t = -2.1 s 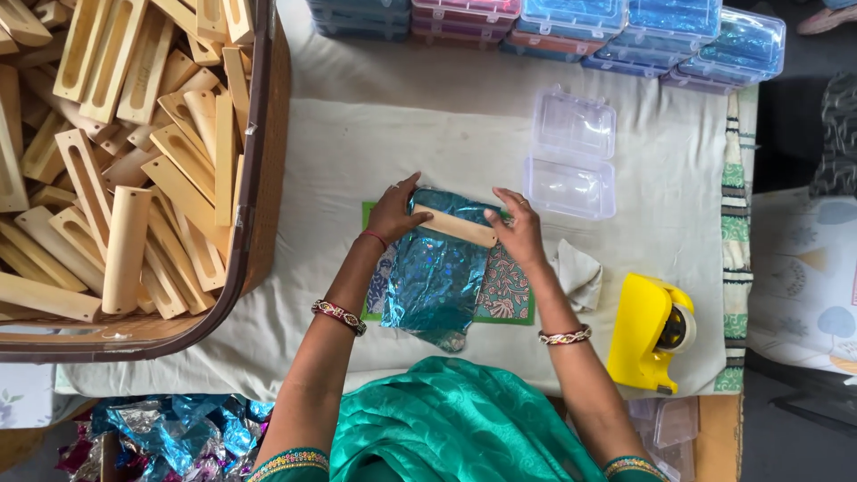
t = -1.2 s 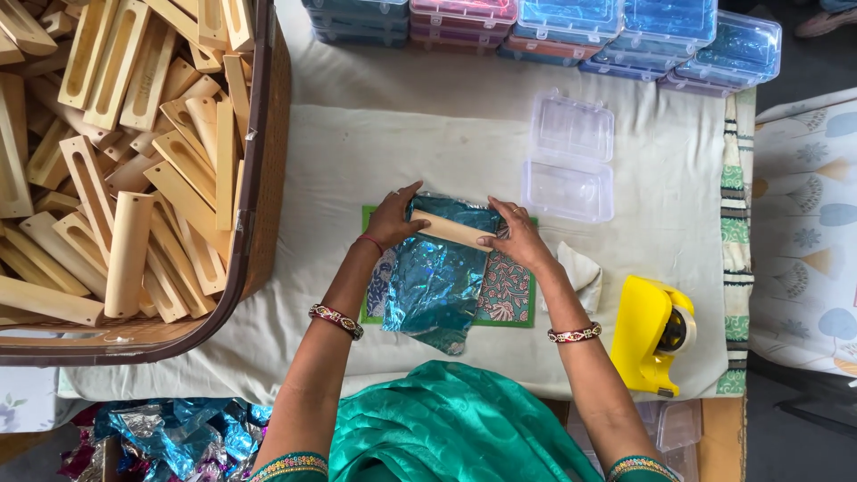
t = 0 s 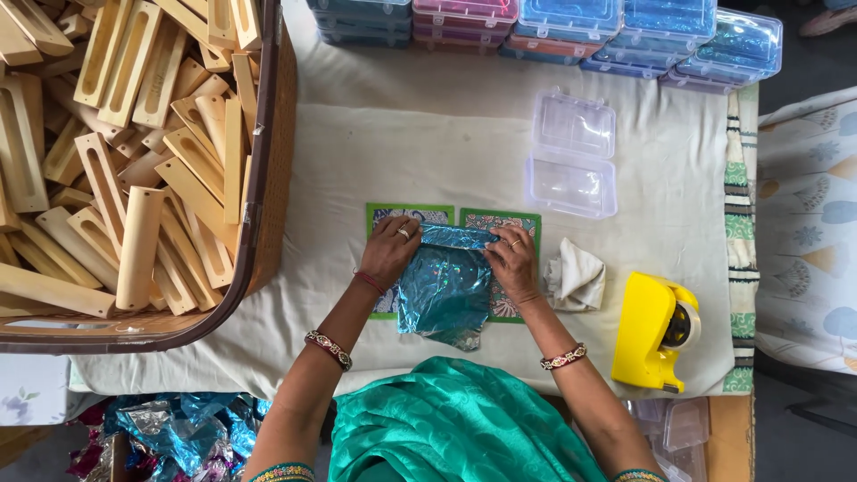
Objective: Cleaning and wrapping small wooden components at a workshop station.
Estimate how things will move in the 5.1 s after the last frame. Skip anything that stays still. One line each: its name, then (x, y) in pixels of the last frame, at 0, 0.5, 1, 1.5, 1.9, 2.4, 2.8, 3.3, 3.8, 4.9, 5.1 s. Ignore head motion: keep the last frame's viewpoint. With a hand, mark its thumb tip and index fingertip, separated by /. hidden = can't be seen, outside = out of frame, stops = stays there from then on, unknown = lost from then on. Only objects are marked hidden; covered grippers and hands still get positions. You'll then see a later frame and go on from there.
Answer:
left hand: (412, 241)/(419, 230) (409, 244)/(419, 228) (404, 271)/(407, 245) (420, 242)/(428, 221) (421, 251)/(421, 212) (425, 248)/(431, 228) (423, 244)/(430, 229) (416, 250)/(416, 218) (416, 251)/(416, 228) (419, 260)/(424, 243) (418, 262)/(423, 246)
right hand: (485, 253)/(490, 247) (481, 246)/(486, 220) (483, 249)/(485, 231) (481, 253)/(483, 236) (481, 254)/(483, 238) (483, 258)/(483, 242) (476, 252)/(485, 243) (471, 254)/(471, 234) (469, 260)/(470, 239) (466, 260)/(468, 244) (465, 263)/(466, 246)

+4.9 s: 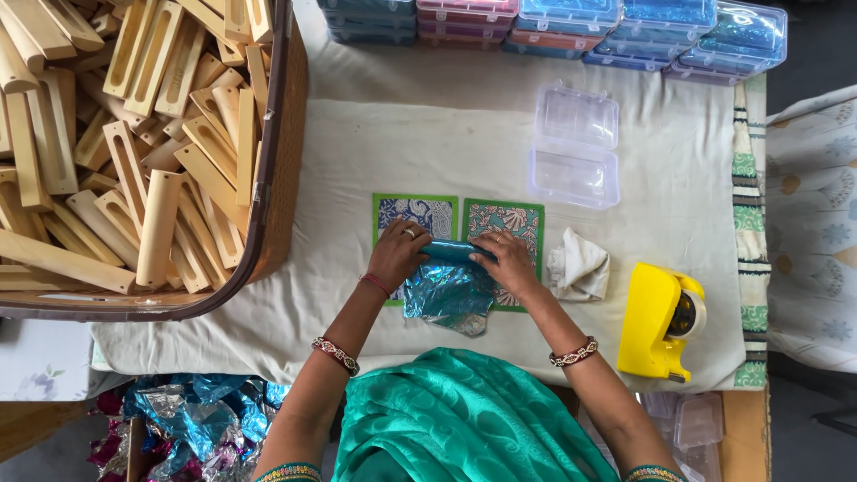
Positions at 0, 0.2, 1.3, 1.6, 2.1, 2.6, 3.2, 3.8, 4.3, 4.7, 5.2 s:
blue foil wrapper: (450, 283) (450, 283) (453, 271) (450, 271) (444, 273) (448, 277) (449, 278) (446, 255) (451, 255) (453, 265) (446, 267)
left hand: (426, 258)/(430, 242) (425, 260)/(429, 244) (432, 254)/(425, 239) (431, 258)/(427, 239) (428, 266)/(431, 246) (423, 273)/(429, 254) (425, 279)/(427, 254) (422, 260)/(424, 245) (423, 264)/(423, 250) (435, 276)/(424, 234) (368, 267)/(351, 242)
right hand: (471, 258)/(473, 243) (470, 261)/(472, 245) (470, 250)/(472, 230) (468, 258)/(474, 242) (462, 272)/(471, 253) (469, 265)/(472, 253) (468, 286)/(472, 266) (464, 269)/(469, 251) (469, 263)/(474, 245) (469, 281)/(477, 259) (470, 284)/(474, 261)

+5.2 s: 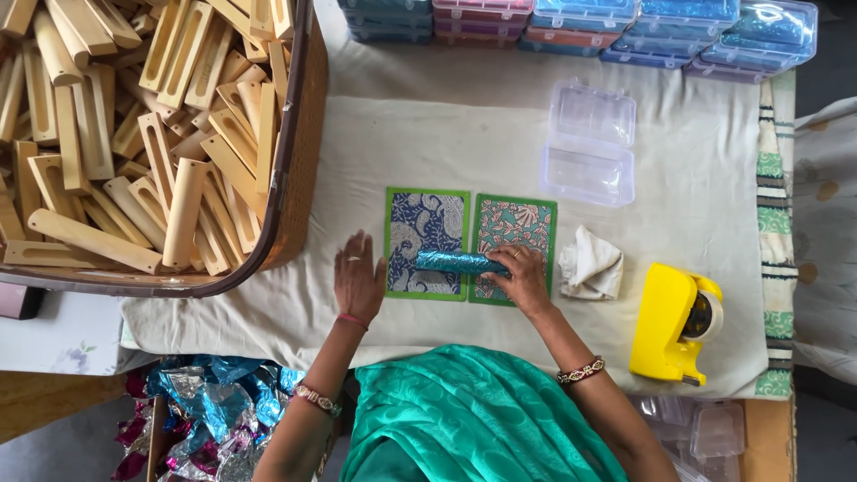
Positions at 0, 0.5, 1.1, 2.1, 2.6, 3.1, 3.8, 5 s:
left hand: (383, 259)/(368, 234) (434, 275)/(440, 251) (418, 255)/(407, 267) (437, 275)/(441, 250) (433, 257)/(420, 222) (453, 233)/(443, 233) (363, 199)/(372, 194) (447, 240)/(415, 228)
right hand: (484, 280)/(488, 257) (479, 285)/(487, 249) (483, 284)/(481, 258) (482, 281)/(481, 256) (480, 287)/(481, 264) (469, 294)/(459, 287) (478, 296)/(479, 280) (475, 294)/(484, 265)

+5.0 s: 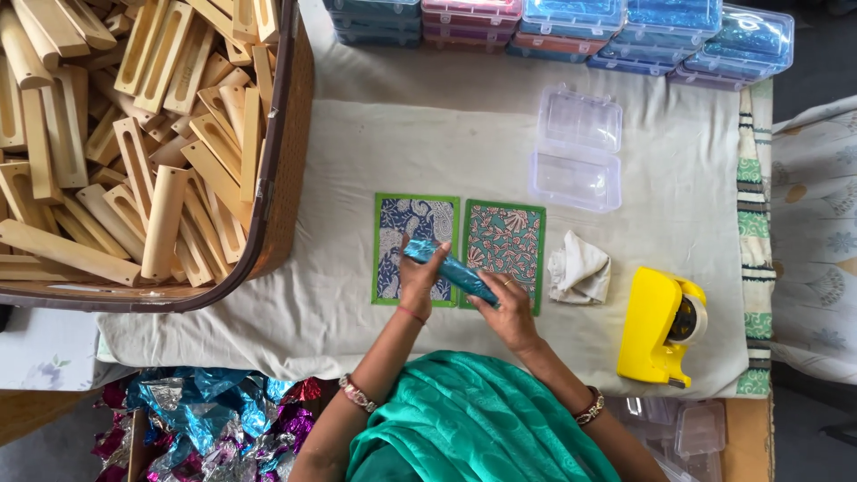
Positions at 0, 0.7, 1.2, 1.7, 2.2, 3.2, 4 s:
blue foil wrapper: (451, 272) (466, 276) (478, 275) (492, 262) (508, 252) (579, 158) (573, 154)
left hand: (440, 245)/(407, 232) (432, 252)/(430, 226) (455, 254)/(450, 254) (471, 247)/(467, 249) (494, 242)/(488, 244) (533, 222)/(552, 196) (524, 215)/(547, 199)
right hand: (469, 299)/(478, 271) (494, 296)/(487, 287) (506, 292)/(496, 284) (500, 288)/(507, 251) (523, 274)/(524, 247) (593, 175)/(591, 154) (580, 164)/(575, 148)

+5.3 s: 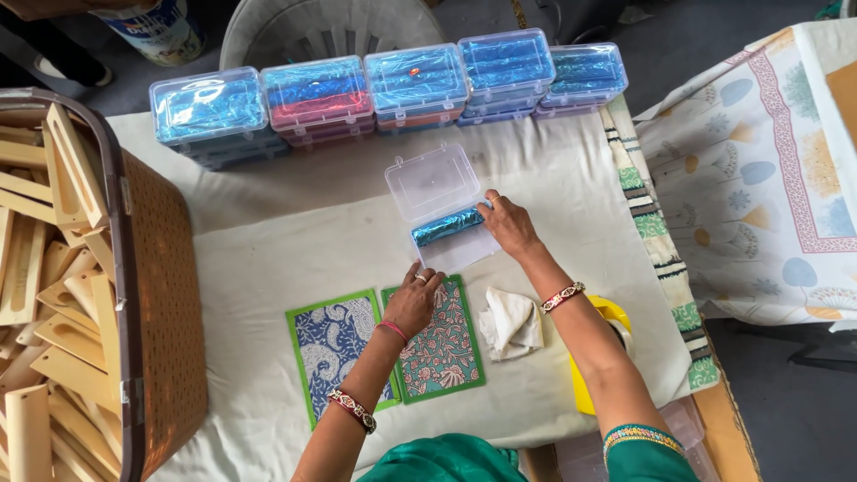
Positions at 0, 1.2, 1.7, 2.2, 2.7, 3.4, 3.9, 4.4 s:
clear hinged plastic box: (446, 210) (452, 207) (437, 194) (446, 198) stops
white wiping cloth: (512, 324) (512, 324) (512, 324) (491, 325) (509, 331) stops
slotted wooden holder: (27, 435) (27, 435) (27, 435) (27, 435) (53, 424) (80, 389) (5, 399) outside
left hand: (428, 295)/(442, 274) (394, 305)/(393, 282) (302, 422)/(300, 406) (270, 471)/(268, 457) (25, 481)/(9, 473) (63, 440)/(57, 433) (28, 423)/(6, 423) (154, 314)/(136, 317)
right hand: (488, 220)/(481, 204) (495, 231)/(500, 233) (482, 212)/(487, 218) (482, 322)/(495, 296) (505, 329)/(532, 316) stops

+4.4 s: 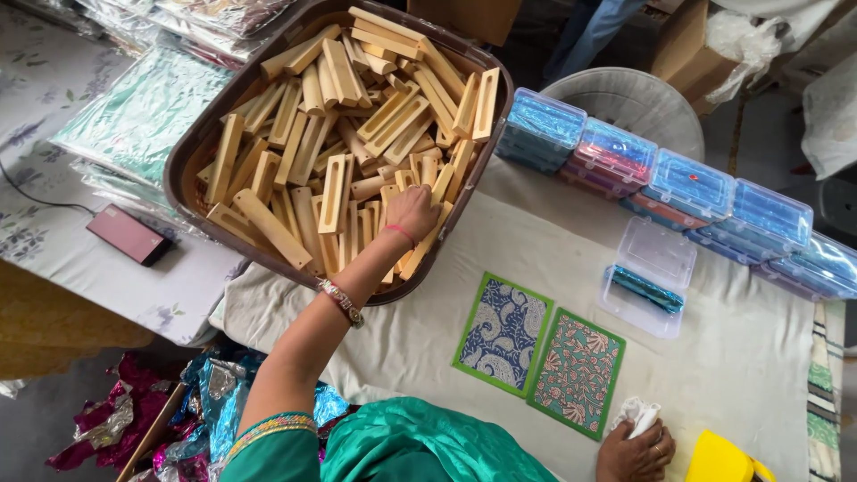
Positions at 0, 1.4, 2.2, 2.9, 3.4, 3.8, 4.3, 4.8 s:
white wiping cloth: (637, 416) (647, 425) (642, 423) (654, 430) (654, 430) (654, 430) (663, 443) (659, 446)
wooden holder with end holes: hidden (407, 171) (569, 331) (513, 349) (509, 347) (516, 328) (533, 327) (538, 326)
slotted wooden holder: hidden (379, 136) (528, 316) (470, 331) (467, 327) (471, 322) (471, 318) (479, 305)
left hand: (442, 204)/(426, 199) (402, 163)/(391, 151) (549, 325)/(541, 317) (489, 341)/(485, 330) (487, 336)/(482, 324) (490, 327)/(485, 317) (491, 329)/(478, 323) (495, 325)/(493, 294)
right hand: (627, 421)/(656, 425) (640, 428)/(670, 429) (635, 428)/(667, 428) (596, 390)/(615, 384) (602, 373)/(607, 368) (601, 376)/(617, 366) (630, 416)/(673, 417) (639, 444)/(684, 436)

